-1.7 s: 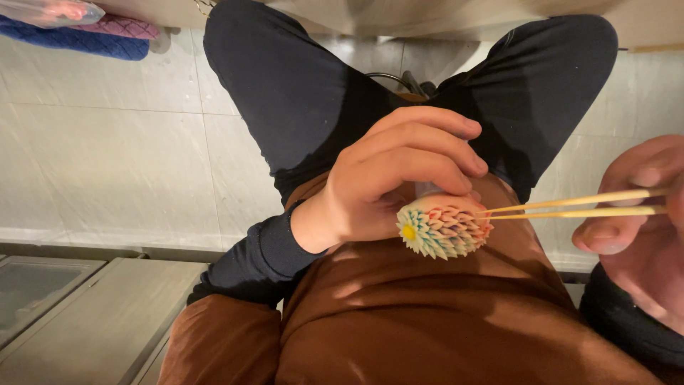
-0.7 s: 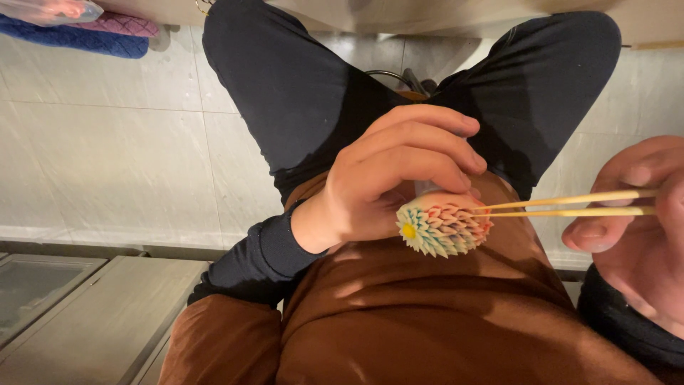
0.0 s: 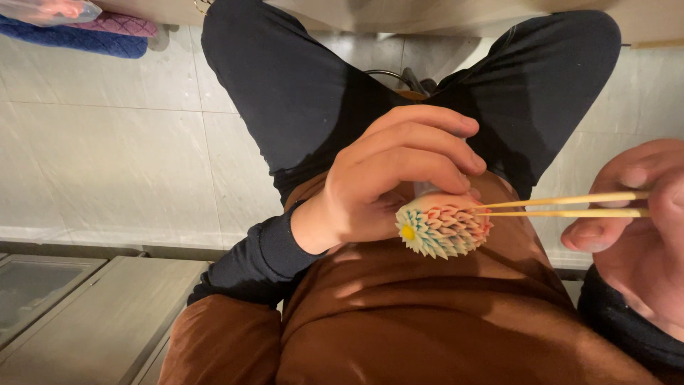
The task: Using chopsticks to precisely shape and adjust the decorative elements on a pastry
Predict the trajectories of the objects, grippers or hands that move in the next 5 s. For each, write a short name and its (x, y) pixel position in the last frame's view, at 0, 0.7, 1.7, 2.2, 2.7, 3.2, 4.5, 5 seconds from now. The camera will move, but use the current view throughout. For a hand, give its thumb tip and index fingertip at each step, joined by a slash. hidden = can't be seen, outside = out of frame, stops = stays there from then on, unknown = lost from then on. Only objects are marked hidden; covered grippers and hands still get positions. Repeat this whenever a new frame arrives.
colorful flower pastry on a clear holder: (442, 225) (442, 225) (446, 223) (445, 221) (434, 219) (435, 223) (426, 220) (411, 199)
pair of pointed wooden chopsticks: (578, 206) (573, 204) (579, 206) (584, 205) (593, 213) (578, 221) hidden (572, 234)
left hand: (466, 209)/(463, 182) (470, 207)/(464, 183) (469, 211)/(469, 181) (467, 208)/(466, 177) (461, 209)/(449, 178) (462, 209)/(452, 180) (463, 204)/(443, 178) (453, 175)/(411, 151)
right hand: (630, 186)/(638, 191) (663, 172)/(629, 199) (632, 174)/(622, 249) (609, 200)/(636, 252) (597, 243)/(630, 234) (652, 213)/(609, 238) unknown

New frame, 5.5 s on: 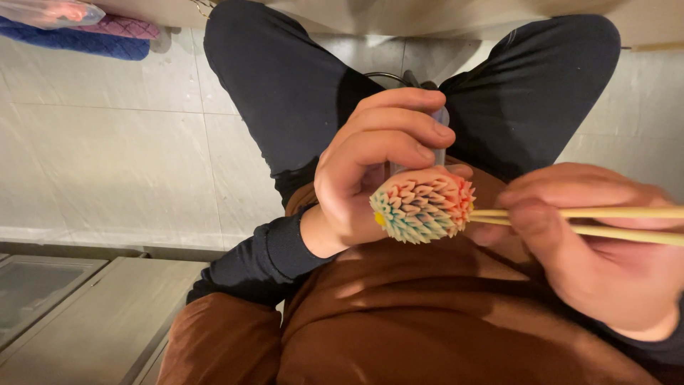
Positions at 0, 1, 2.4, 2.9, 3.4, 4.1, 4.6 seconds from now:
colorful flower pastry on a clear holder: (422, 204) (448, 221) stops
pair of pointed wooden chopsticks: (577, 221) (593, 206) (587, 205) (585, 204) (583, 204) (591, 208) (592, 207)
left hand: (461, 181)/(424, 159) (470, 195)/(461, 179) (470, 200)/(460, 181) (468, 202)/(462, 181) (470, 198)/(462, 179) stops
right hand: (531, 198)/(514, 216) (580, 224)/(639, 251) (649, 173)/(642, 197) (614, 198)/(659, 249) (624, 198)/(672, 249) (597, 222)/outside (596, 241)/(623, 260)

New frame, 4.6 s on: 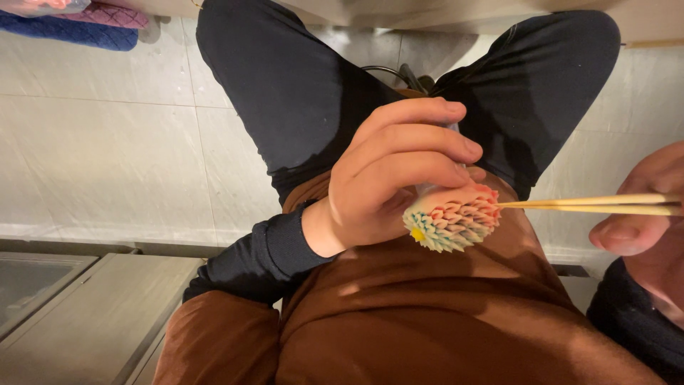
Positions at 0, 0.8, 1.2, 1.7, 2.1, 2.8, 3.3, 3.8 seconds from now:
colorful flower pastry on a clear holder: (451, 217) (437, 204) (437, 206) (439, 205) (437, 207) (440, 213) stops
pair of pointed wooden chopsticks: (593, 204) (583, 210) (582, 210) (582, 209) (580, 208) (584, 215) stops
left hand: (475, 192)/(466, 174) (475, 186)/(449, 161) (475, 183)/(448, 161) (475, 183)/(448, 161) (471, 185)/(449, 163) stops
right hand: (598, 238)/(623, 257) (579, 212)/(601, 243) (674, 209)/(604, 245) (662, 208)/(605, 244) (617, 194)/(602, 247) (638, 220)/(636, 224) (680, 207)/(651, 200) (662, 200)/(638, 219)

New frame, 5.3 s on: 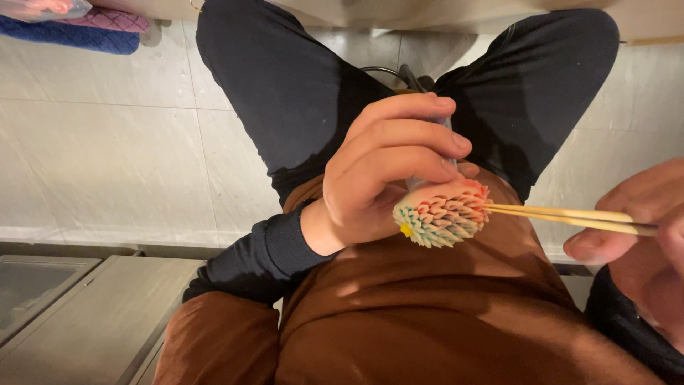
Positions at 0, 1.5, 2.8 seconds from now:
colorful flower pastry on a clear holder: (441, 212) (432, 177) (444, 80)
pair of pointed wooden chopsticks: (580, 217) (661, 91) hidden
left hand: (471, 184)/(453, 169) (462, 168)/(438, 133) (485, 117)/(461, 40)
right hand: (677, 213)/(612, 264) outside outside

